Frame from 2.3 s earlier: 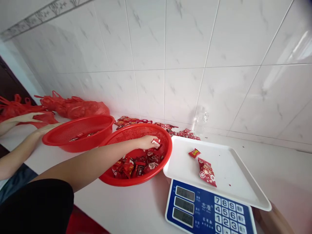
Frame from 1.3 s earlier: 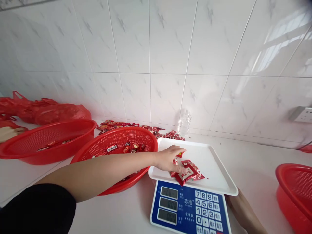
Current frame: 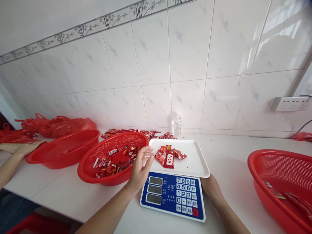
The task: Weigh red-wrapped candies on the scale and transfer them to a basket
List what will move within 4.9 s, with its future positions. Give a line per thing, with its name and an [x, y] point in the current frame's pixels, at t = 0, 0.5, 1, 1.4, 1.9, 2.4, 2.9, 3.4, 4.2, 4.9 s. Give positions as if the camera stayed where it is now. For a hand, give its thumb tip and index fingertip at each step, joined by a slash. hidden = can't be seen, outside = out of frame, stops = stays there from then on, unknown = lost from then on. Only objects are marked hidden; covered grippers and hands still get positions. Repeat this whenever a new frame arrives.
red candy packet with white label: [170, 160] [170, 160] [169, 162] [163, 158] [150, 176] [155, 180] [158, 177] stops
left hand: [152, 156]/[151, 148] [149, 176]/[149, 166] [150, 179]/[151, 169] [152, 177]/[154, 167] [145, 166]/[159, 164] [150, 168]/[154, 179] [146, 181]/[153, 171] [150, 183]/[152, 170] [151, 178]/[149, 174] [151, 182]/[147, 180]
right hand: [198, 172]/[194, 170] [219, 165]/[220, 163] [172, 160]/[164, 158] [166, 161]/[164, 162] [157, 182]/[159, 182] [159, 188]/[158, 192] [165, 189]/[162, 177] [165, 189]/[163, 177] [163, 181]/[163, 171] [165, 179]/[166, 171]

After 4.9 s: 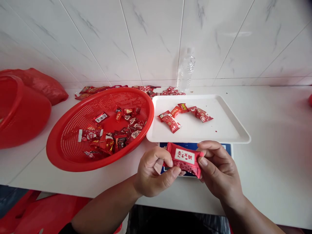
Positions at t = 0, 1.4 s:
red candy packet with white label: [184, 158] [192, 123]
left hand: [179, 170]/[172, 169] [166, 156]/[164, 143]
right hand: [200, 159]/[199, 147] [203, 129]/[200, 121]

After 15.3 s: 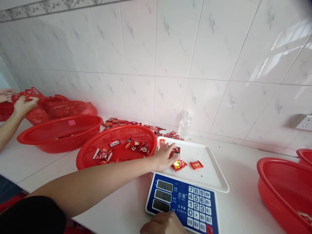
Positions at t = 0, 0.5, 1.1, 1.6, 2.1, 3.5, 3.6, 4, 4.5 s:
handful of red-wrapped candies: [178, 162] [178, 162] [178, 162] [178, 162] [169, 156] [167, 153] [167, 152] [169, 150] [168, 149]
left hand: [182, 157]/[176, 144] [179, 145]/[173, 139] [181, 144]/[177, 141] [156, 182]/[160, 167] [151, 181]/[153, 166] [152, 176]/[154, 165] [153, 175]/[154, 164] [147, 174]/[149, 162] [152, 178]/[153, 167]

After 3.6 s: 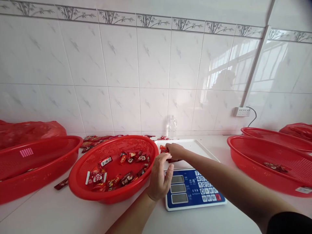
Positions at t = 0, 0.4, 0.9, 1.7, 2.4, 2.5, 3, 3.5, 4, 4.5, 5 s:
handful of red-wrapped candies: [168, 153] [169, 150] [167, 151] [166, 151] [163, 150] [164, 149] [182, 138] [183, 134] [180, 135] [188, 135] [187, 137]
left hand: [170, 168]/[171, 156] [167, 167]/[166, 155] [170, 170]/[171, 158] [173, 171]/[175, 160] [174, 170]/[177, 160] [174, 170]/[177, 160] [177, 172]/[179, 162] [185, 133]/[182, 126] [175, 128]/[178, 127] [176, 131]/[177, 127] [182, 132]/[181, 129]
right hand: [165, 154]/[166, 151] [166, 150]/[166, 144] [163, 151]/[164, 150] [161, 154]/[161, 150] [161, 152]/[162, 149] [161, 151]/[163, 148] [179, 132]/[182, 134] [181, 136]/[182, 133] [176, 137]/[180, 134] [185, 131]/[186, 125] [184, 132]/[183, 131]

